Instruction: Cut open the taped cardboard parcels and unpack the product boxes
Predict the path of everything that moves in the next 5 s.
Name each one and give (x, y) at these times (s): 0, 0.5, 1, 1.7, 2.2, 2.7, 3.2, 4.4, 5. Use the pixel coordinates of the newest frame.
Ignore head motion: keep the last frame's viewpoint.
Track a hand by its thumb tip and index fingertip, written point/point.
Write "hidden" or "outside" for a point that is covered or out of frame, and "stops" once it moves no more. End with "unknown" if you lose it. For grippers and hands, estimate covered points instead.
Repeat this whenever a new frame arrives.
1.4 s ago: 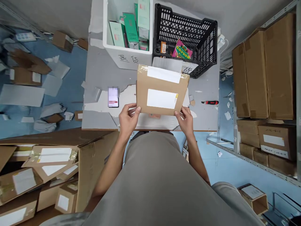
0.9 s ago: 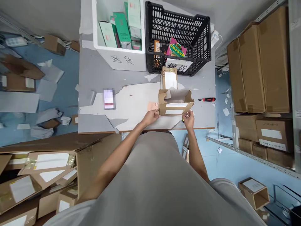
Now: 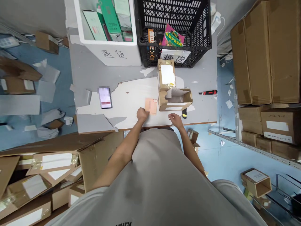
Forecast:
peach-colored product pack: (151, 105) (150, 106) (128, 89) (130, 90) (133, 102) (129, 104) (144, 96) (147, 102) (148, 108)
left hand: (150, 112)/(146, 110) (149, 109)/(148, 110) (149, 108)/(154, 106) (128, 94)/(129, 88) (134, 103)/(129, 100) (125, 106)/(120, 110) (152, 109)/(142, 108) (149, 109)/(148, 106) (140, 107)/(135, 98)
right hand: (168, 115)/(168, 116) (149, 110)/(151, 113) (149, 99)/(147, 99) (146, 111)/(147, 113) (149, 113)/(150, 115) (139, 110)/(137, 107) (145, 113)/(147, 102) (148, 110)/(149, 105) (155, 107)/(154, 105)

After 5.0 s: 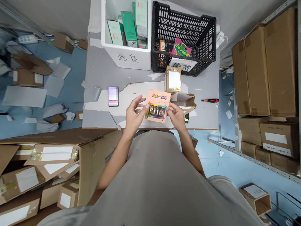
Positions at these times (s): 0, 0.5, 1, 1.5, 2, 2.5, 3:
peach-colored product pack: (157, 106) (154, 108) (152, 107) (153, 106) (153, 102) (163, 101) (161, 103)
left hand: (150, 105)/(145, 97) (149, 108)/(146, 104) (147, 111)/(136, 109) (144, 107)/(143, 104) (143, 99)/(143, 107) (165, 118)/(171, 113) (157, 108)/(157, 104)
right hand: (163, 106)/(161, 105) (162, 110)/(159, 106) (162, 107)/(159, 112) (166, 105)/(162, 103) (163, 101)/(162, 110) unknown

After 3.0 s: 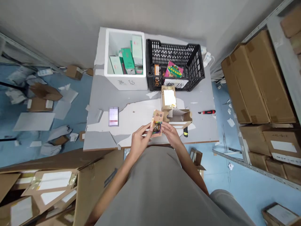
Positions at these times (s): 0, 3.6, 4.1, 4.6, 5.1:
flat opened cardboard box with white labels: (178, 117) hidden outside outside outside

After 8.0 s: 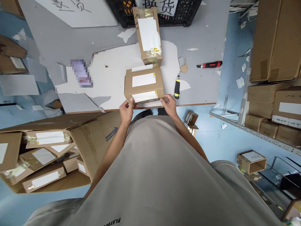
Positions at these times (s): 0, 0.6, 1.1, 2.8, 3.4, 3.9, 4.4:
flat opened cardboard box with white labels: (144, 85) (150, 83) (146, 85) (145, 86) (146, 86) (149, 87) (150, 94)
yellow and black utility knife: (177, 87) (177, 87) (178, 85) (173, 92) (184, 84) (183, 88) (183, 88)
left hand: (133, 97)/(133, 105) (139, 93)/(138, 101) (131, 88)/(132, 98) (130, 87)/(129, 97) (131, 95)/(128, 96) unknown
right hand: (159, 97)/(162, 99) (167, 90)/(167, 96) (174, 92)/(179, 88) (176, 94)/(172, 91) (184, 91)/(187, 84) (162, 96)/(159, 99) (162, 106)/(158, 106)

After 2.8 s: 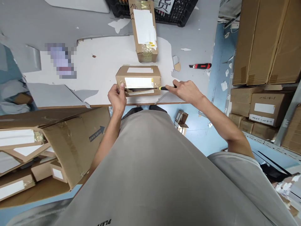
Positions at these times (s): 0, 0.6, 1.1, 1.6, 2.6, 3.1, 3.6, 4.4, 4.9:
flat opened cardboard box with white labels: (139, 81) (140, 81) (141, 83) (143, 90) (180, 166) (178, 181) (178, 181) hidden hidden
yellow and black utility knife: (167, 88) (177, 83) (176, 87) stops
left hand: (122, 81)/(121, 91) (123, 88)/(119, 90) unknown
right hand: (171, 90)/(166, 87) (177, 89)/(179, 83) (155, 92)/(152, 96) (155, 103)/(151, 102) (174, 179)/(175, 176) (166, 182)/(166, 181) (176, 149)/(176, 149) (135, 101)/(136, 99) (93, 90)/(98, 90)

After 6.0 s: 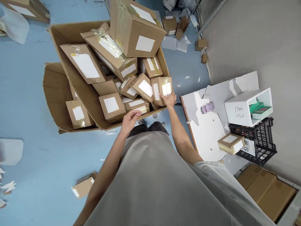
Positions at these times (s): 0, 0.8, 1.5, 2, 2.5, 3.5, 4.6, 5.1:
small taped parcel with white labels: (162, 90) (186, 97) (216, 135) (213, 139) stops
small taped parcel with square label: (112, 107) (112, 107) (112, 107) (112, 107) (112, 105) (212, 123) (207, 131) (207, 131)
left hand: (141, 113)/(140, 112) (179, 109)/(173, 102) (208, 139)/(207, 134) (144, 109)/(143, 107) (115, 113)/(110, 112) (205, 143)/(213, 138) (137, 110)/(136, 105) unknown
right hand: (159, 92)/(171, 92) (178, 108)/(192, 98) (207, 129)/(213, 130) (151, 110)/(153, 103) (120, 115)/(120, 114) (204, 139)/(202, 141) (159, 102)/(159, 100) (123, 48)/(133, 45)

